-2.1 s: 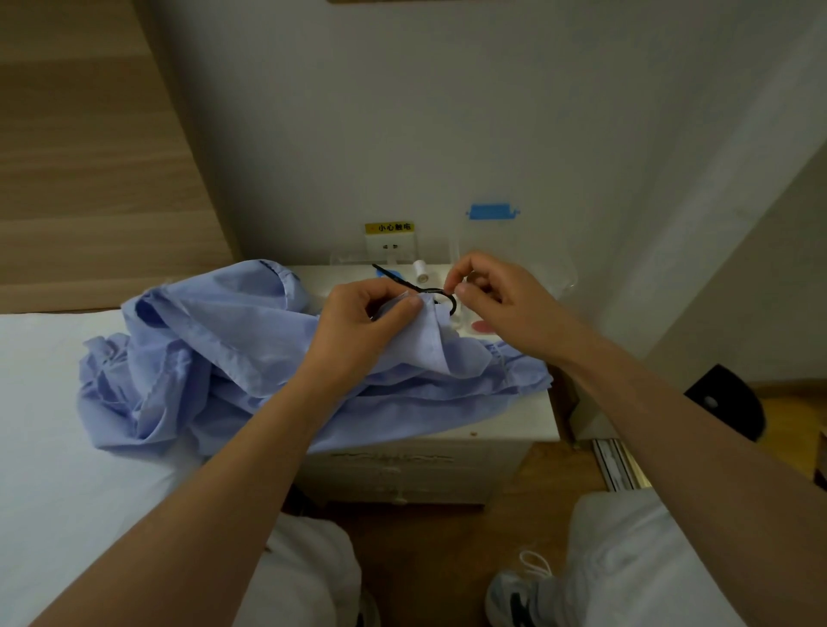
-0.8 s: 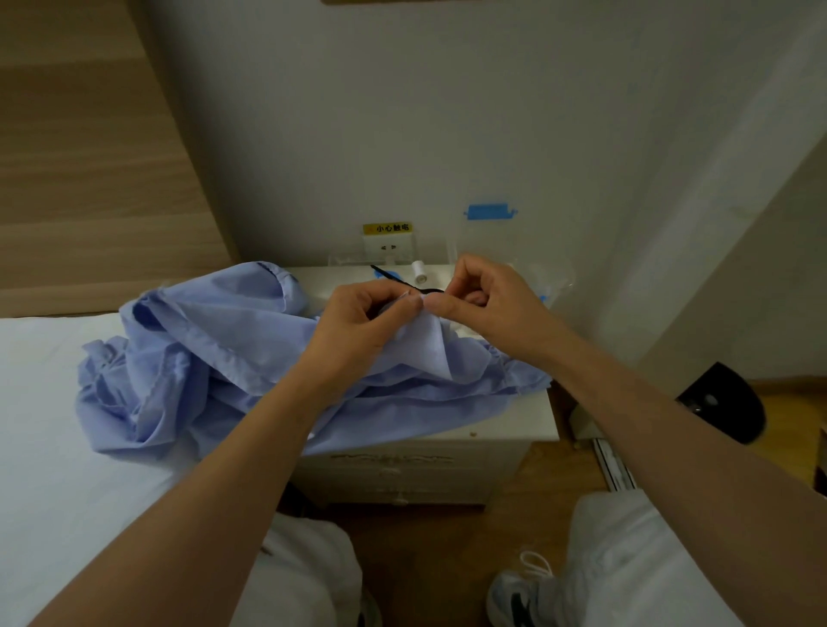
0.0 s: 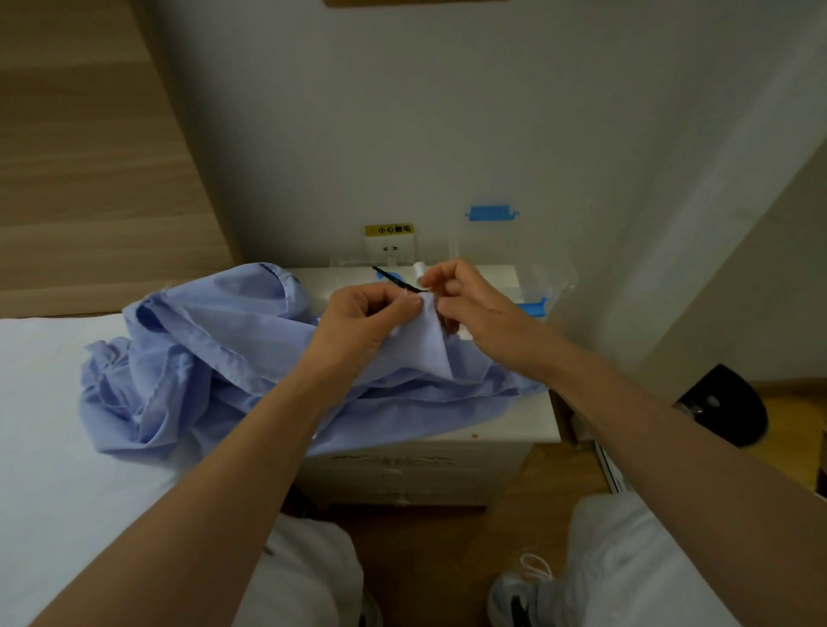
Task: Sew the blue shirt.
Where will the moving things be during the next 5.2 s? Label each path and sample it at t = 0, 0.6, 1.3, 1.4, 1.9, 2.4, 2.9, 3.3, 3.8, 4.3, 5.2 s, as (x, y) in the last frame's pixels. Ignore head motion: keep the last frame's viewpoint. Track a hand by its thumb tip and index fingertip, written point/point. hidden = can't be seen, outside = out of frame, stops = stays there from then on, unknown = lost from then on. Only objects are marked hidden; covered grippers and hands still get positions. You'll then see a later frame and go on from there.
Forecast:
sewing needle with white thread: (428, 292) (417, 303) (421, 301) (418, 299) (510, 219) (424, 298) (445, 411) (426, 294) (433, 296) (435, 298) (427, 302)
left hand: (415, 297)/(420, 319) (421, 299)/(426, 324) (400, 288)/(402, 306) (406, 289)/(407, 304) (396, 288)/(398, 307) (404, 293)/(405, 308) (391, 289)/(393, 310) (412, 294)/(419, 305) (408, 299)/(414, 306) (408, 297)/(414, 302) (412, 304)/(418, 304)
right hand: (436, 298)/(419, 290) (420, 296)/(418, 298) (421, 299)/(430, 299) (415, 299)/(427, 300) (520, 223)/(517, 216) (421, 296)/(428, 301) (449, 402)/(445, 405) (424, 294)/(425, 293) (431, 297)/(435, 304) (451, 291)/(435, 295) (442, 309)/(416, 288)

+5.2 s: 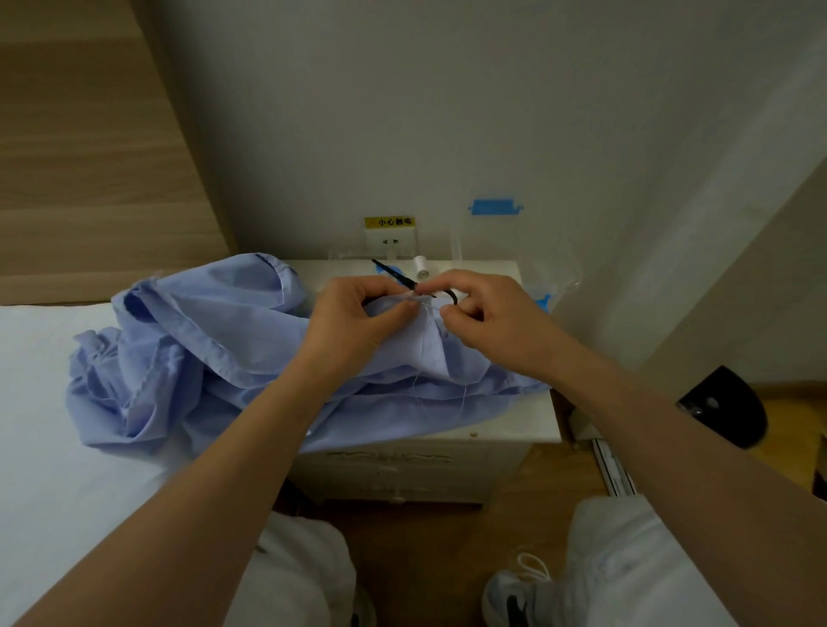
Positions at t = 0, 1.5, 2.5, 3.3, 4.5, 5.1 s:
sewing needle with white thread: (428, 297) (431, 297) (424, 288) (412, 291) (412, 455) (411, 296)
left hand: (412, 299)/(419, 299) (408, 297)/(423, 308) (414, 295)/(424, 307) (410, 300)/(392, 339) (384, 279)/(384, 309) (403, 281)/(416, 301)
right hand: (444, 304)/(417, 282) (443, 298)/(425, 305) (423, 287)/(425, 300) (414, 282)/(419, 288) (406, 437)/(406, 439) (405, 293)/(410, 298)

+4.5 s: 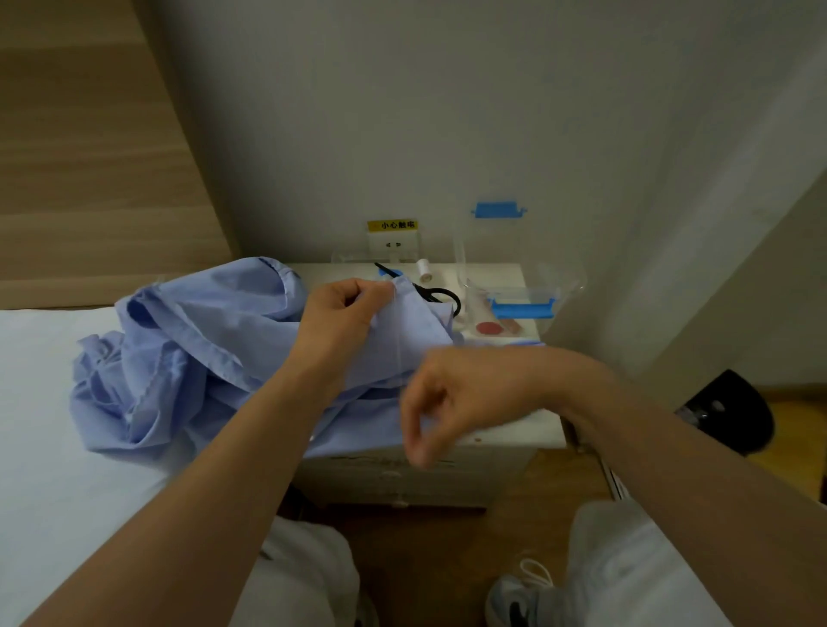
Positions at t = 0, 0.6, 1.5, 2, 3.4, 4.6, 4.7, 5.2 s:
light blue shirt: (265, 350) (268, 350) (261, 348) (261, 348) (263, 349) (262, 349) (262, 349) (253, 338)
sewing needle with white thread: (416, 462) (414, 300) (433, 294) (435, 293) (432, 311) stops
left hand: (387, 284)/(387, 313) (406, 286)/(419, 305) (401, 302)/(406, 310) (415, 301)/(422, 298) (415, 299)/(422, 305) (410, 310)/(414, 322) (410, 311)/(415, 326) (411, 312)/(422, 323)
right hand: (410, 443)/(410, 446) (409, 297)/(413, 302) (434, 293)/(430, 300) (437, 293)/(434, 301) (447, 303)/(427, 303) (448, 309)/(428, 315) stops

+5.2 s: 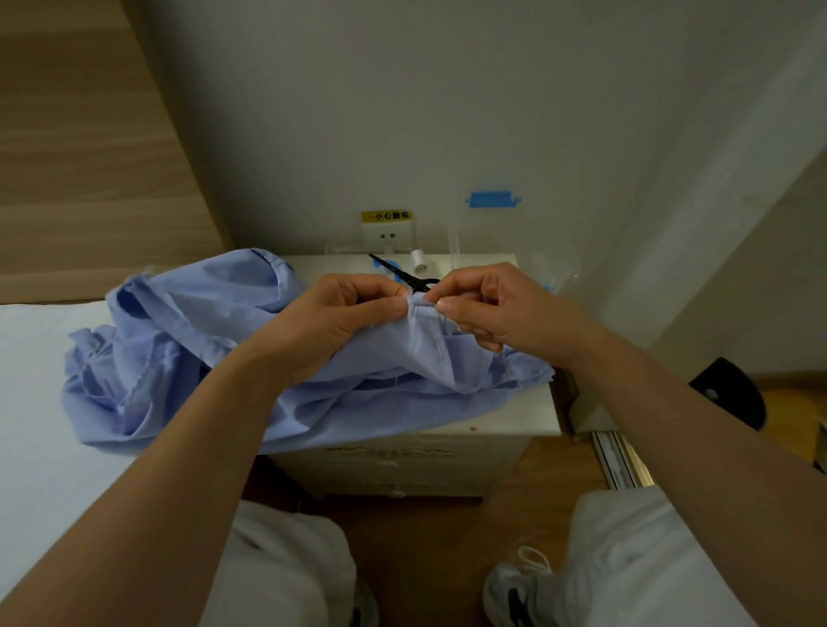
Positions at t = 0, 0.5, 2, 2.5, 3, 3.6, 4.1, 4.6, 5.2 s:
sewing needle with white thread: (428, 301) (428, 298) (422, 285) (416, 286) (385, 312) (417, 280) (389, 349) (444, 471) (416, 289)
left hand: (405, 301)/(416, 312) (405, 301)/(414, 314) (407, 294)/(420, 306) (409, 294)/(417, 306) (391, 297)/(400, 316) (392, 273)/(403, 287) (392, 270)/(397, 285) (390, 270)/(395, 283) (410, 281)/(416, 292)
right hand: (438, 300)/(417, 304) (435, 298)/(424, 310) (434, 291)/(423, 293) (428, 281)/(422, 274) (387, 308)/(383, 317) (398, 299)/(413, 294) (386, 343)/(394, 345) (436, 461)/(433, 456) (411, 296)/(421, 304)

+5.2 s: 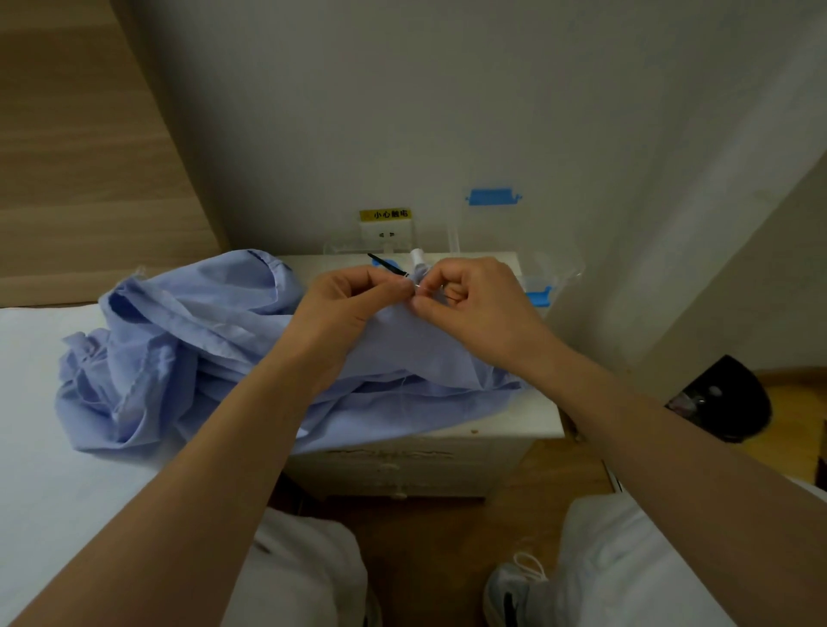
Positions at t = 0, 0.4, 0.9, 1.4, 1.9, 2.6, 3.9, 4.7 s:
sewing needle with white thread: (415, 291) (421, 285) (433, 282) (436, 285) (439, 289) (428, 295) (432, 297) (425, 284)
left hand: (409, 282)/(415, 294) (410, 291)/(415, 297) (394, 293)/(398, 299) (414, 291)/(419, 286) (404, 281)/(416, 286) (400, 279)/(417, 288) (405, 292)/(420, 303) (409, 295)/(422, 306)
right hand: (410, 297)/(420, 306) (422, 285)/(422, 285) (434, 282)/(433, 289) (435, 286)/(434, 292) (448, 285)/(439, 290) (444, 293)/(424, 290) (439, 302)/(430, 302) (435, 293)/(423, 285)

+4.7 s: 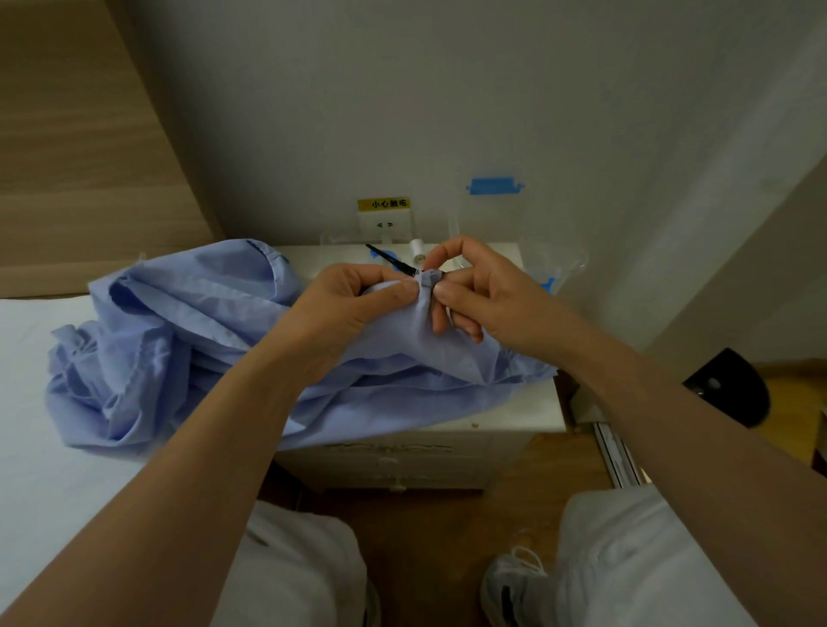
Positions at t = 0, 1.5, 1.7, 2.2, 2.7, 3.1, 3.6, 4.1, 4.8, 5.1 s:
sewing needle with white thread: (425, 275) (411, 284) (394, 329) (433, 473) (432, 276) (437, 277) (434, 274) (428, 284) (431, 288) (431, 292)
left hand: (409, 287)/(423, 298) (405, 269)/(416, 287) (398, 267)/(404, 292) (387, 258)/(397, 280) (408, 275)/(414, 288) (401, 277)/(407, 290) (401, 273)/(411, 283) (405, 274)/(415, 283) (406, 279)/(417, 283) (408, 285)/(413, 291)
right hand: (436, 285)/(424, 276) (406, 283)/(423, 289) (391, 326)/(399, 332) (425, 463)/(425, 458) (429, 279)/(437, 288) (435, 278)/(442, 292) (447, 275)/(432, 273) (447, 280)/(426, 278) (448, 286)/(429, 283) (443, 298)/(426, 296)

